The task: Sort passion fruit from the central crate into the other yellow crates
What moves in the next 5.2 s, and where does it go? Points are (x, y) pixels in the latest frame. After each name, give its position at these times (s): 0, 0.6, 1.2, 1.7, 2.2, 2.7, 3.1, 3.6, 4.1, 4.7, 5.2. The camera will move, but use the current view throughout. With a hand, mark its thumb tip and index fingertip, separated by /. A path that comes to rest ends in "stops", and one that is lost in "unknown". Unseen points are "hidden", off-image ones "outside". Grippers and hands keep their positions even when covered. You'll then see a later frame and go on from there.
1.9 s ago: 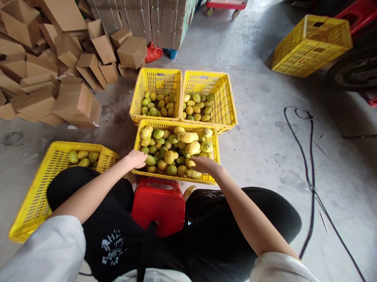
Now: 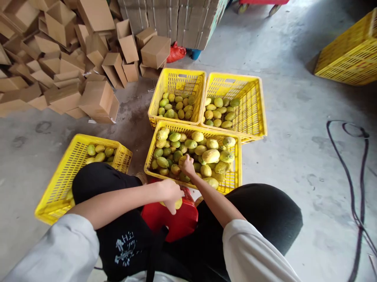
large bumpy yellow fruit: (177, 203) (171, 151) (187, 143) (172, 155) (172, 158) (175, 152) (177, 149) (184, 140) (185, 137) (188, 141) (182, 140)
smooth round yellow fruit: (183, 162) (199, 135) (227, 154) (211, 160) (212, 164) (206, 156) (206, 153) (211, 145) (210, 146) (212, 151) (211, 153)
left hand: (174, 211)/(178, 198) (185, 149)/(179, 141) (182, 124)/(192, 130) (166, 139)/(179, 144) (170, 141)/(181, 148) (166, 139)/(179, 138) (170, 135)/(184, 137) (175, 128)/(191, 131) (174, 131)/(189, 127) (179, 132)/(189, 128) (176, 128)/(186, 127)
right hand: (178, 166)/(183, 157) (202, 128)/(200, 129) (239, 136)/(220, 140) (221, 149)/(207, 149) (216, 149)/(206, 152) (213, 147)/(202, 145) (212, 141)/(200, 141) (220, 136)/(201, 137) (221, 137)/(204, 134) (220, 140)/(205, 139) (219, 144)/(208, 140)

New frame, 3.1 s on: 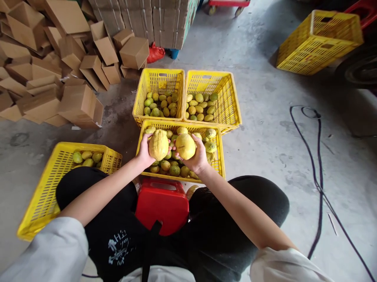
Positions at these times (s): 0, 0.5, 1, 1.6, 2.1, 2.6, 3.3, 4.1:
large bumpy yellow fruit: (158, 145) (164, 137) (165, 134) (167, 136) (162, 135) (162, 142) (156, 147) (154, 149)
smooth round yellow fruit: (186, 146) (188, 136) (186, 135) (188, 141) (186, 144) (184, 149) (190, 151) (195, 154)
left hand: (153, 132)/(166, 133) (156, 126)/(171, 127) (156, 128)/(170, 124) (160, 129)/(169, 124) (156, 125)/(166, 124) (153, 133)/(163, 130) (148, 136)/(161, 136) (146, 138)/(159, 137)
right hand: (190, 134)/(180, 135) (197, 128)/(181, 131) (198, 130)/(183, 129) (196, 132)/(184, 133) (195, 135)/(186, 133) (193, 139)/(183, 136) (194, 137)/(183, 139) (196, 138)/(189, 139)

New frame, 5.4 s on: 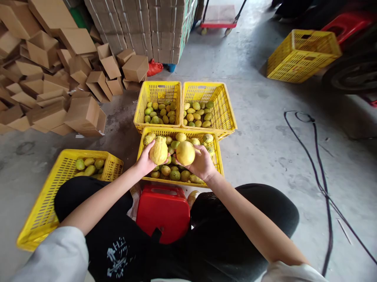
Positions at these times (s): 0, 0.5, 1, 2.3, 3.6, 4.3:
large bumpy yellow fruit: (158, 150) (158, 150) (166, 151) (158, 141) (162, 151) (164, 154)
smooth round yellow fruit: (185, 153) (189, 151) (187, 154) (195, 139) (189, 152) (190, 155)
left hand: (154, 141)/(162, 143) (153, 141)/(163, 141) (160, 142)/(170, 139) (153, 131)/(161, 130) (160, 142)/(162, 139) (163, 143)/(168, 140)
right hand: (191, 145)/(183, 144) (190, 143)/(186, 143) (194, 149)/(186, 146) (203, 135)/(199, 130) (194, 141)/(188, 141) (191, 144)/(186, 144)

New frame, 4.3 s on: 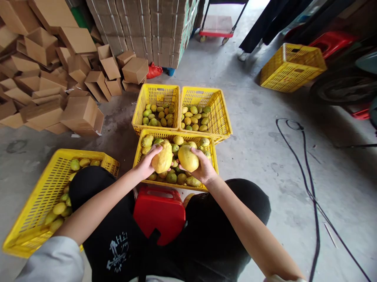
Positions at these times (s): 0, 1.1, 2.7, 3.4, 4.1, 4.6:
right hand: (190, 148)/(185, 148) (192, 147)/(187, 149) (188, 153)/(184, 148) (194, 151)/(187, 144) (202, 144)/(191, 148) (202, 148)/(192, 146)

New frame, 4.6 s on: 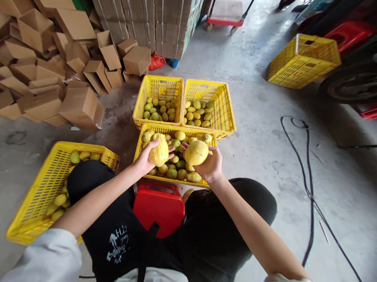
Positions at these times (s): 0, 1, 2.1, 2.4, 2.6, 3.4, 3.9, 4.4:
left hand: (158, 139)/(164, 139) (149, 132)/(159, 137) (153, 137)/(164, 138) (156, 140)/(160, 133) (158, 143)/(160, 133) (157, 139)/(164, 138) (157, 140)/(166, 140) (162, 143)/(164, 141)
right hand: (205, 144)/(195, 142) (204, 140)/(193, 141) (200, 142)/(190, 145) (203, 144)/(190, 143) (198, 143)/(187, 145) (200, 143)/(192, 143) stops

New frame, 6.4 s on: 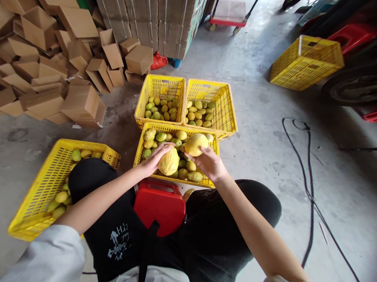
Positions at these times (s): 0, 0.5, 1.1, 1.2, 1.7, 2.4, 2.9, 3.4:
large bumpy yellow fruit: (168, 161) (170, 157) (170, 152) (170, 155) (167, 154) (168, 157) (170, 153) (169, 157)
smooth round yellow fruit: (196, 144) (188, 153) (192, 158) (191, 158) (188, 155) (187, 160) (188, 152) (186, 157)
left hand: (170, 145)/(174, 146) (171, 145)/(172, 142) (165, 142)/(168, 138) (169, 143)/(172, 141) (163, 140)/(169, 141) (166, 146)/(170, 141) (166, 144)/(167, 136) (168, 149)/(168, 138)
right hand: (199, 147)/(197, 136) (198, 153)/(189, 140) (195, 149)/(186, 147) (193, 150)/(185, 147) (197, 151)/(186, 143) (190, 153)/(184, 147) (194, 146)/(187, 145) (187, 150)/(184, 148)

